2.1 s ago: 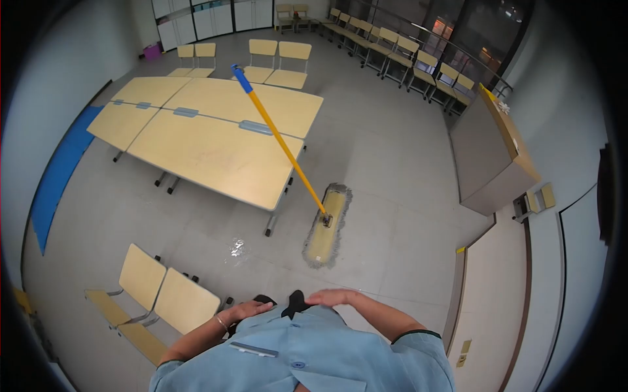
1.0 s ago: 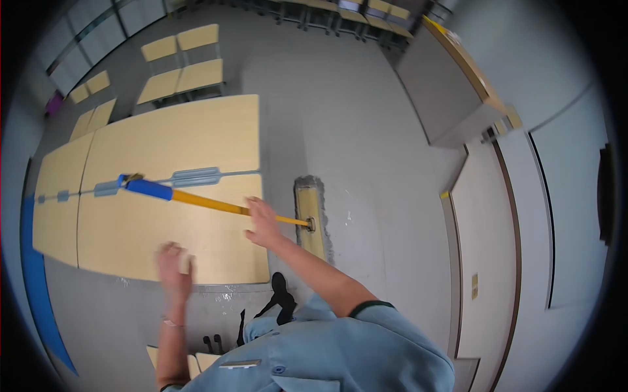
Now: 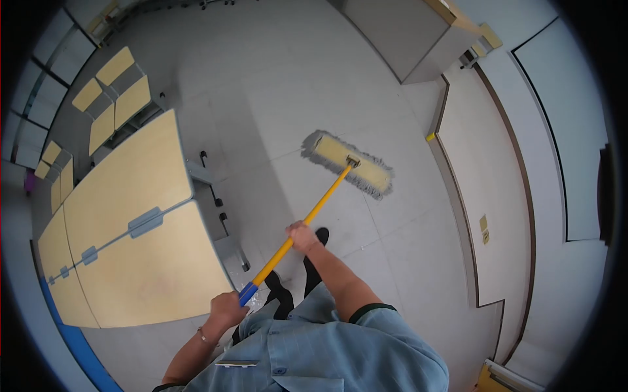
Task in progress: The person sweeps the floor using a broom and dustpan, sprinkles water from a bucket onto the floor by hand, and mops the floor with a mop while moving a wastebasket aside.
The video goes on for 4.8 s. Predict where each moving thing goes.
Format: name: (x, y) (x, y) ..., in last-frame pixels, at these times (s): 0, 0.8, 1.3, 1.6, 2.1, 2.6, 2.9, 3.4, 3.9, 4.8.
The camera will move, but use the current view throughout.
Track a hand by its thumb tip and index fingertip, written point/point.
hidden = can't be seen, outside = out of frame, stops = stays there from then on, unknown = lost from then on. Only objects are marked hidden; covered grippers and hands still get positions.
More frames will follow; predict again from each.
flat mop with yellow handle: (312, 215) (374, 128) (411, 96) (434, 80) (404, 76) (381, 47) (374, 35) (372, 29) (348, 3) outside
left hand: (248, 310)/(237, 303) (354, 160)/(338, 166) (415, 81)/(412, 84) (440, 72)/(439, 75) (422, 56)/(416, 60) (416, 44)/(411, 48) (408, 36)/(401, 37) (417, 19)/(411, 21) outside outside
right hand: (293, 240)/(291, 233) (354, 140)/(354, 138) (393, 108)/(392, 110) (424, 86)/(424, 86) (397, 72)/(400, 77) (378, 50)/(380, 50) (372, 37)/(374, 36) (374, 33)/(376, 33) (349, 5)/(350, 6) outside

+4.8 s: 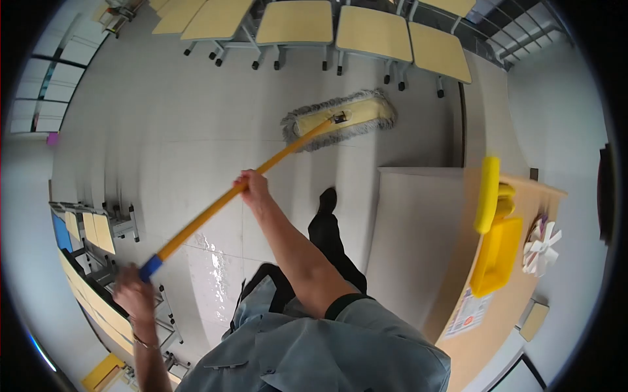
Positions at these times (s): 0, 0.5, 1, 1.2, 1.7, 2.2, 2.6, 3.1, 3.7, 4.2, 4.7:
flat mop with yellow handle: (273, 162) (367, 116) (348, 96) (355, 97) (355, 104) (289, 132) (308, 109) (243, 184) (222, 134) (206, 159) (154, 172)
left hand: (136, 277)/(134, 271) (218, 125)/(218, 125) (234, 172)/(220, 175) (254, 181)/(239, 185) (251, 185)/(236, 185) (154, 289)/(139, 281) (262, 247)/(249, 253) (174, 336)/(161, 334) (203, 271)/(196, 278) (170, 313)/(159, 316) (146, 321)/(131, 322)
right hand: (242, 172)/(245, 173) (343, 131)/(342, 129) (324, 122)/(326, 123) (335, 123)/(338, 126) (338, 128)/(339, 129) (258, 172)/(264, 174) (306, 138)/(307, 139) (246, 218)/(249, 218) (244, 159)/(246, 158) (230, 193)/(233, 191) (174, 205)/(174, 206)

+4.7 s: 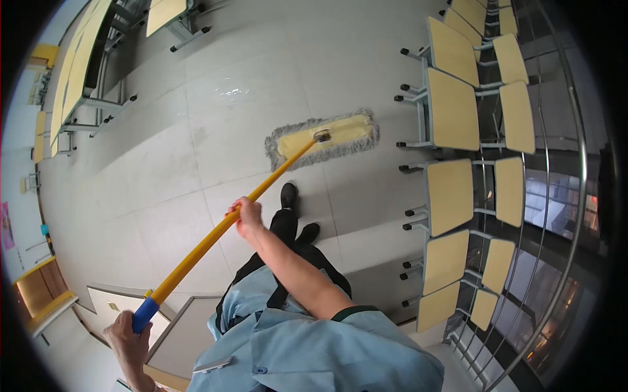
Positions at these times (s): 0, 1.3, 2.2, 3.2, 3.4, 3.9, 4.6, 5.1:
flat mop with yellow handle: (269, 182) (311, 94) outside outside outside outside outside outside
left hand: (148, 328)/(133, 323) (262, 299)/(234, 297) (314, 7)/(307, 7) outside outside outside outside outside
right hand: (238, 200)/(237, 203) (286, 138)/(290, 139) (351, 12)/(351, 12) outside outside outside outside outside

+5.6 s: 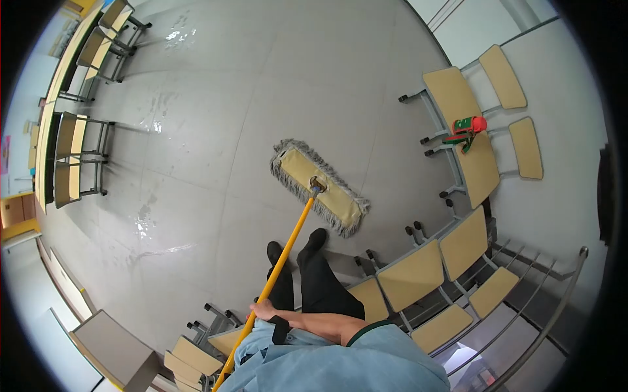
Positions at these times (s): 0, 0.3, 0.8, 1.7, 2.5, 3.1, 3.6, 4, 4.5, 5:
flat mop with yellow handle: (319, 211) (304, 199) (348, 68) outside (406, 10) outside outside outside outside outside

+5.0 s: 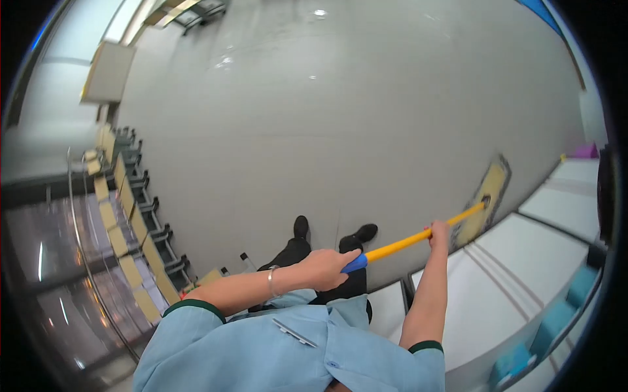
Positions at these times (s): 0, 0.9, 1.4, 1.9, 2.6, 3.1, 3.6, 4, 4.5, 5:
flat mop with yellow handle: (449, 222) (136, 211) (122, 191) (115, 179) (105, 148) (99, 136) (101, 114) (117, 102) (121, 90) (144, 79)
left hand: (345, 274)/(357, 253) (100, 266)/(94, 262) (112, 233)/(108, 233) (104, 211)/(104, 216) (89, 180)/(89, 180) (79, 165)/(80, 163) (74, 131)/(74, 129) (88, 108)/(87, 108) (106, 96)/(105, 94) (121, 89)/(123, 89)
right hand: (432, 222)/(434, 222) (168, 209)/(170, 209) (143, 204)/(145, 202) (129, 188)/(130, 188) (115, 157)/(116, 157) (106, 144)/(107, 144) (101, 120)/(101, 120) (114, 103)/(115, 104) (120, 90)/(120, 91) (143, 83)/(142, 83)

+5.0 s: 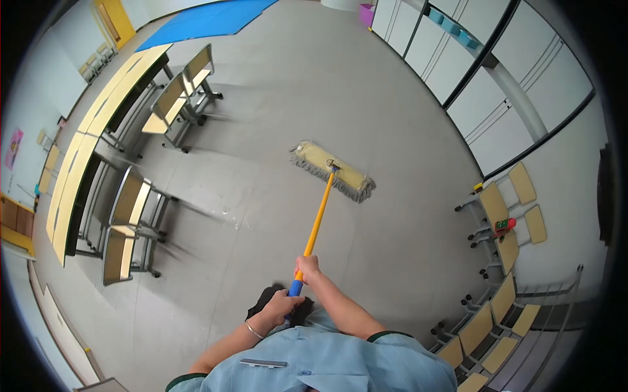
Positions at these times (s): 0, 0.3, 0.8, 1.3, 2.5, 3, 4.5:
flat mop with yellow handle: (317, 223) (334, 143) (358, 73) (366, 34) outside outside outside
left hand: (304, 298)/(299, 300) (331, 193)/(326, 198) (364, 91)/(363, 94) (373, 41)/(372, 43) outside outside outside
right hand: (298, 259)/(298, 261) (320, 178)/(320, 179) (351, 97)/(350, 100) (362, 49)/(362, 50) (356, 3)/(356, 3) outside outside

